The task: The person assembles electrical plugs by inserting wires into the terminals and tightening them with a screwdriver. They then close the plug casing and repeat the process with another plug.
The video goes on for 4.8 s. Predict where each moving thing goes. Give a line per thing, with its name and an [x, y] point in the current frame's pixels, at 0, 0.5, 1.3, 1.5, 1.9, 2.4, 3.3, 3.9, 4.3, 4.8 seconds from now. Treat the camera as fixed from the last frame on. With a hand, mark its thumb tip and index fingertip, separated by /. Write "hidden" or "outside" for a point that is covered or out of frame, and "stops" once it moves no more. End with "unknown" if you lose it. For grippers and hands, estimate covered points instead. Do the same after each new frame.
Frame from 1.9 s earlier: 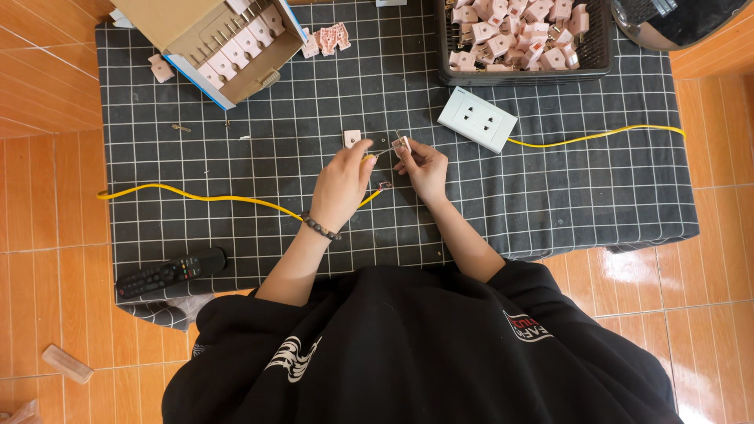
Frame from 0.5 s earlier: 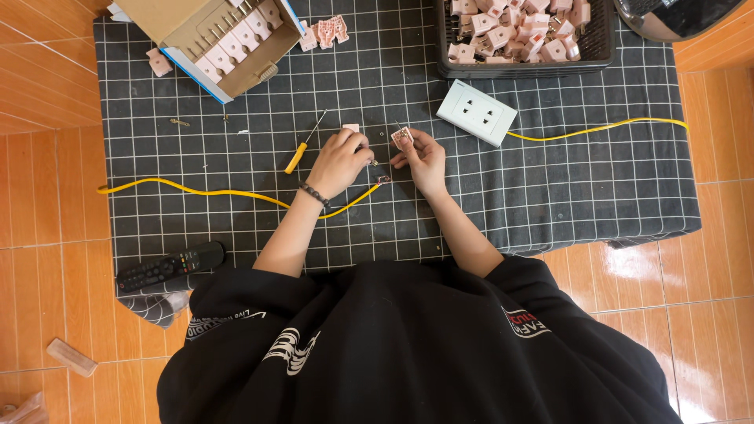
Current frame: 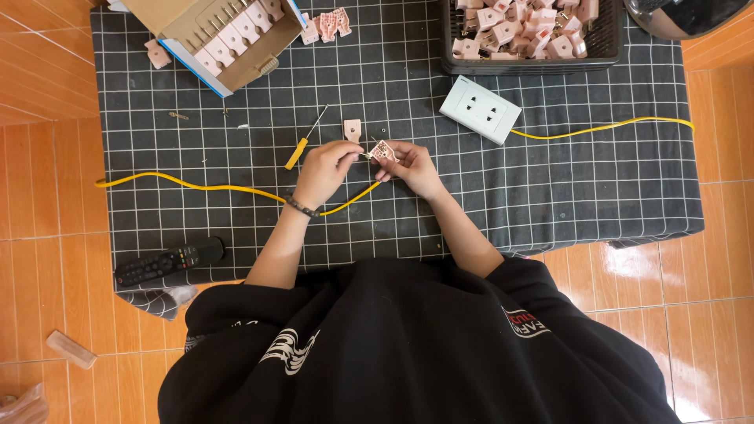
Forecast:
yellow-handled screwdriver: [306, 139] [306, 139] [307, 137] [308, 146] [348, 168] [351, 169] [365, 157] hidden hidden hidden
pink plug body with prongs: [383, 153] [383, 154] [392, 150] stops
left hand: [356, 153]/[363, 151] [365, 153]/[373, 152] [300, 157]/[299, 136] [289, 152]/[295, 149] [347, 174]/[342, 168] [348, 171]/[344, 169] [378, 159]/[362, 151] [376, 159]/[383, 134] [376, 155]/[379, 120] [368, 158]/[371, 133]
right hand: [378, 161]/[375, 144] [378, 161]/[375, 147] [387, 153]/[386, 144] [389, 153]/[387, 143] stops

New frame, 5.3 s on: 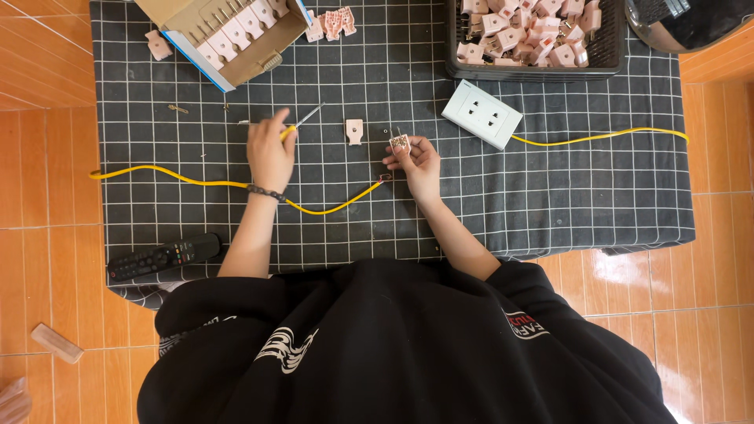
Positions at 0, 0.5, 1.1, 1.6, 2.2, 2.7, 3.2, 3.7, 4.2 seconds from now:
pink plug body with prongs: [399, 144] [391, 148] [395, 142] [393, 146] [403, 142] [402, 138] [386, 146] stops
pink plug cover: [355, 131] [353, 133] [384, 144] [390, 145] [404, 140] [403, 138] [387, 146] [385, 146] [381, 148]
left hand: [292, 130]/[287, 111] [354, 147]/[359, 120] [380, 158]/[387, 133] [387, 161]/[396, 136] [373, 136]/[379, 125] [386, 130]/[383, 127] [376, 141]/[379, 139] [383, 149]/[383, 144] [342, 140]/[340, 140]
right hand: [398, 145]/[399, 140] [408, 140]/[391, 137] [403, 143]/[393, 128] [402, 145]/[392, 130] [400, 145]/[400, 130] [399, 143]/[400, 128] [379, 158]/[386, 136] [377, 157]/[381, 142] [371, 157]/[373, 150]

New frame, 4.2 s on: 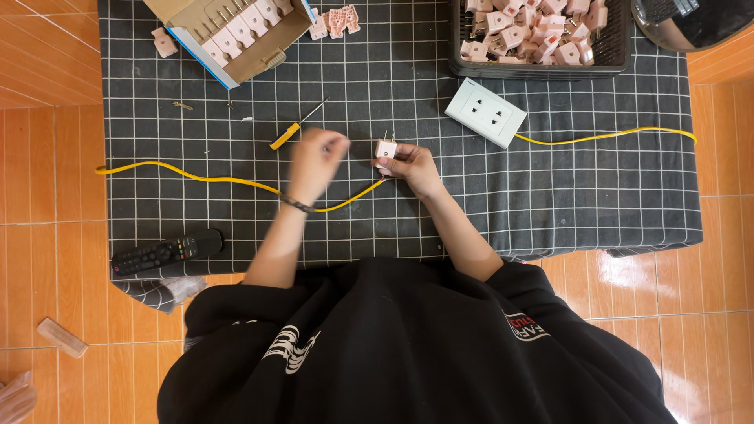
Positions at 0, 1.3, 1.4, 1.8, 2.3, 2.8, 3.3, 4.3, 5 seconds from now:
yellow-handled screwdriver: [299, 124] [356, 179] [358, 178] hidden hidden hidden [362, 166] hidden hidden
left hand: [347, 141]/[344, 141] [357, 187]/[353, 176] [358, 187]/[354, 176] [377, 174]/[369, 176] [373, 167]/[361, 159] [382, 173]/[381, 161] [375, 169]/[373, 152] [376, 158]/[373, 140] [392, 165]/[387, 136]

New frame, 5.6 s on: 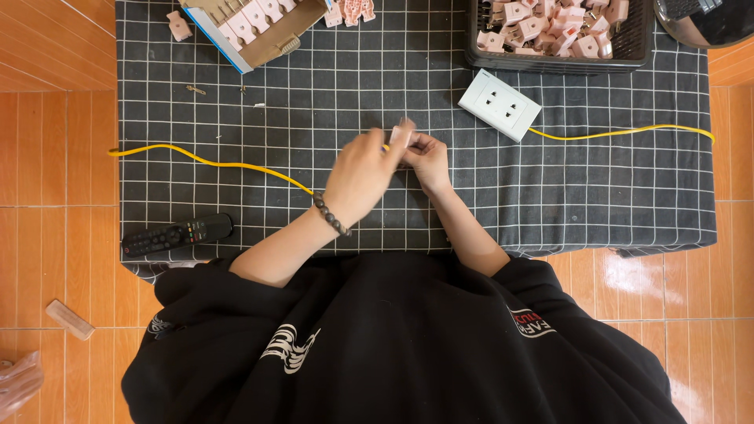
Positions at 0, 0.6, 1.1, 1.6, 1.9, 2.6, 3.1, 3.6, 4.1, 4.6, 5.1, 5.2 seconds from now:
yellow-handled screwdriver: [386, 147] [387, 152] [388, 155] [383, 153] [344, 111] [345, 113] [345, 115] [345, 115] [345, 115] [345, 115] [344, 131] [343, 132]
pink plug body with prongs: [402, 137] [401, 138] [403, 137] [401, 138] [417, 129] [363, 76] outside stops
pink plug cover: [402, 139] [401, 138] [403, 137] [401, 138] [417, 129] [363, 76] hidden hidden hidden hidden hidden hidden
left hand: [402, 149]/[404, 131] [406, 165]/[406, 160] [397, 158]/[402, 152] [388, 157]/[402, 149] [337, 115]/[335, 99] [356, 89]/[350, 80] outside outside outside [339, 68]/[339, 54] [346, 160]/[347, 145] [345, 160]/[347, 146]
right hand: [389, 149]/[397, 143] [393, 151]/[399, 139] [391, 145]/[399, 138] [392, 147]/[400, 138] [406, 137]/[411, 129] [402, 141]/[395, 120] [405, 138]/[394, 130] [403, 137]/[392, 130] [404, 137]/[393, 130] [403, 141]/[394, 133] [508, 29]/[508, 26] [510, 1]/outside

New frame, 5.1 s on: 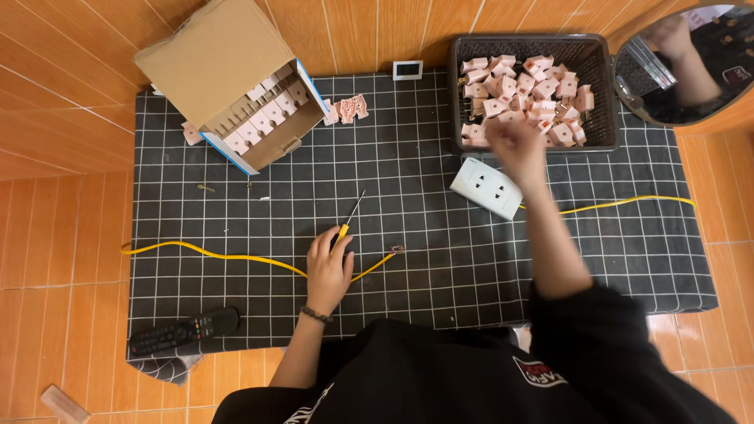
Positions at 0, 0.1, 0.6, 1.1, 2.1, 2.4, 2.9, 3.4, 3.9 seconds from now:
yellow-handled screwdriver: [346, 225] [346, 225] [346, 227] [348, 237] [367, 227] [365, 224] [372, 228] [363, 221] [361, 224]
pink two-pin plug: [474, 132] [474, 132] [470, 134] [460, 133] [403, 196] [400, 198] [403, 202] stops
left hand: [349, 252]/[350, 238] [348, 252]/[350, 238] [348, 251]/[350, 242] [342, 248]/[348, 238] [367, 234]/[364, 223] [364, 231]/[362, 222] [368, 233]/[373, 227] [358, 224]/[362, 212] [354, 212]/[353, 230]
right hand: [490, 134]/[489, 132] [489, 109]/[492, 98] [460, 148]/[465, 129] [466, 123]/[462, 108] [412, 186]/[389, 185] [412, 186]/[389, 188] [410, 190]/[391, 191] [404, 196]/[395, 196] [405, 197]/[396, 193]

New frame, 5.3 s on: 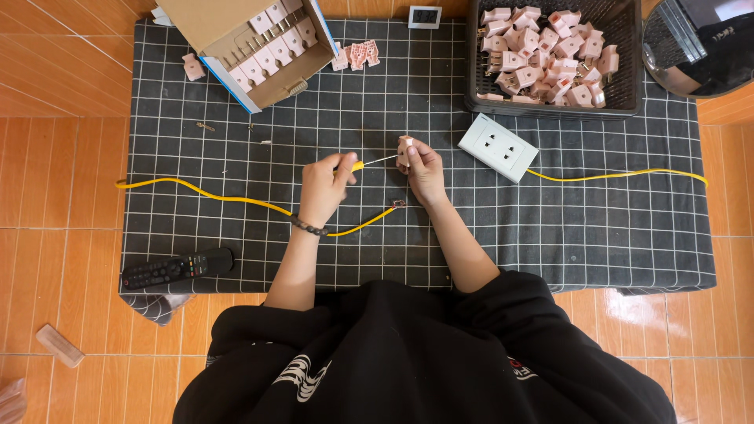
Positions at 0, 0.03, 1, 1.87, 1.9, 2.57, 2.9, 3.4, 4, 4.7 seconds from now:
yellow-handled screwdriver: [360, 165] [360, 166] [359, 163] [365, 170] [365, 170] [367, 175] [356, 165] [371, 163] [377, 163] [364, 159]
pink two-pin plug: [404, 152] [404, 153] [404, 148] [402, 143] [402, 144] [401, 144] [409, 141] [421, 139] [414, 144] [407, 144]
left hand: [352, 155]/[357, 164] [354, 159]/[358, 160] [349, 151]/[353, 163] [367, 171]/[361, 171] [366, 172]/[361, 172] [368, 176]/[360, 180] [355, 171]/[352, 161] [367, 171]/[370, 159] [370, 168]/[375, 161] [356, 164]/[365, 148]
right hand: [410, 144]/[402, 136] [411, 144]/[402, 136] [410, 143]/[402, 134] [386, 155]/[404, 133] [384, 155]/[403, 133] [390, 153]/[408, 132] [405, 151]/[414, 131] [434, 144]/[418, 139] [427, 148]/[409, 144] [411, 151]/[407, 138]

